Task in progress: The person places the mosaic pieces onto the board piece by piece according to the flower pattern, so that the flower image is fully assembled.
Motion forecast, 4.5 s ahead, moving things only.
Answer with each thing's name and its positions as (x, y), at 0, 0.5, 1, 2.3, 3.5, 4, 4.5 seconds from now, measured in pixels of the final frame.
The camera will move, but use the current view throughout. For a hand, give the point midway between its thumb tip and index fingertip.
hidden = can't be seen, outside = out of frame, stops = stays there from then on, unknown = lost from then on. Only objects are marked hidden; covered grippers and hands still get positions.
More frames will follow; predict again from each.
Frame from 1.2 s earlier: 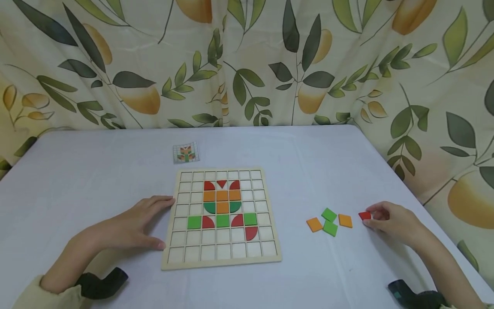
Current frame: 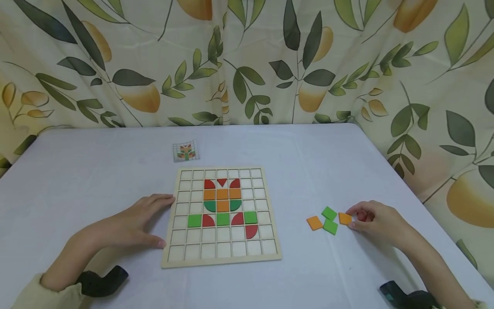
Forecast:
orange square tile: (345, 219) (344, 216) (295, 218) (238, 232) stops
right hand: (357, 221) (355, 217) (309, 217) (251, 226) (251, 226) (308, 202) (338, 212)

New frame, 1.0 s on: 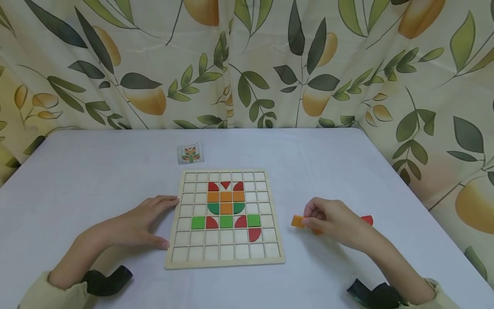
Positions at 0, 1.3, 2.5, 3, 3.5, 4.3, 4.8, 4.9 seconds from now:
orange square tile: (299, 221) (241, 234) stops
green square tile: (332, 217) (332, 217) (332, 217) (331, 216) (330, 214) (267, 224) (228, 235) (225, 236)
right hand: (313, 220) (254, 229) (255, 229) (311, 205) (342, 216) (281, 223) (240, 234) (238, 233)

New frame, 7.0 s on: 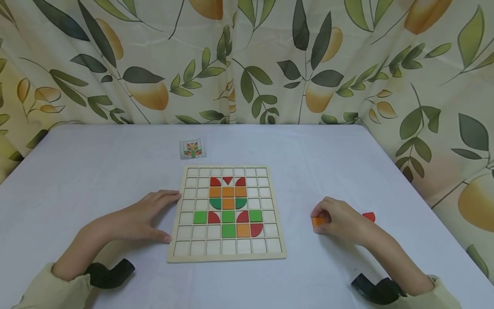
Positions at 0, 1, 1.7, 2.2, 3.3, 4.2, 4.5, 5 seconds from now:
orange square tile: (319, 221) (230, 226) (212, 229) stops
right hand: (322, 226) (239, 226) (222, 225) (223, 229) (314, 206) (374, 219) (375, 220) (370, 218)

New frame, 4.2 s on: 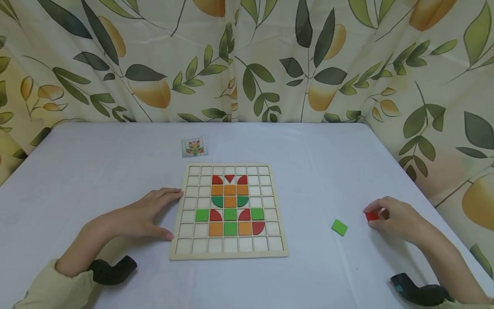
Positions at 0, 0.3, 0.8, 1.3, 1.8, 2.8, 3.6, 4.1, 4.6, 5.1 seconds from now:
red quarter-circle tile: (372, 216) (373, 217) (363, 218) (303, 206) (239, 216) (200, 229) stops
right hand: (377, 218) (377, 220) (373, 218) (314, 207) (252, 215) (211, 224) (223, 216) (280, 213) (331, 224) (348, 228)

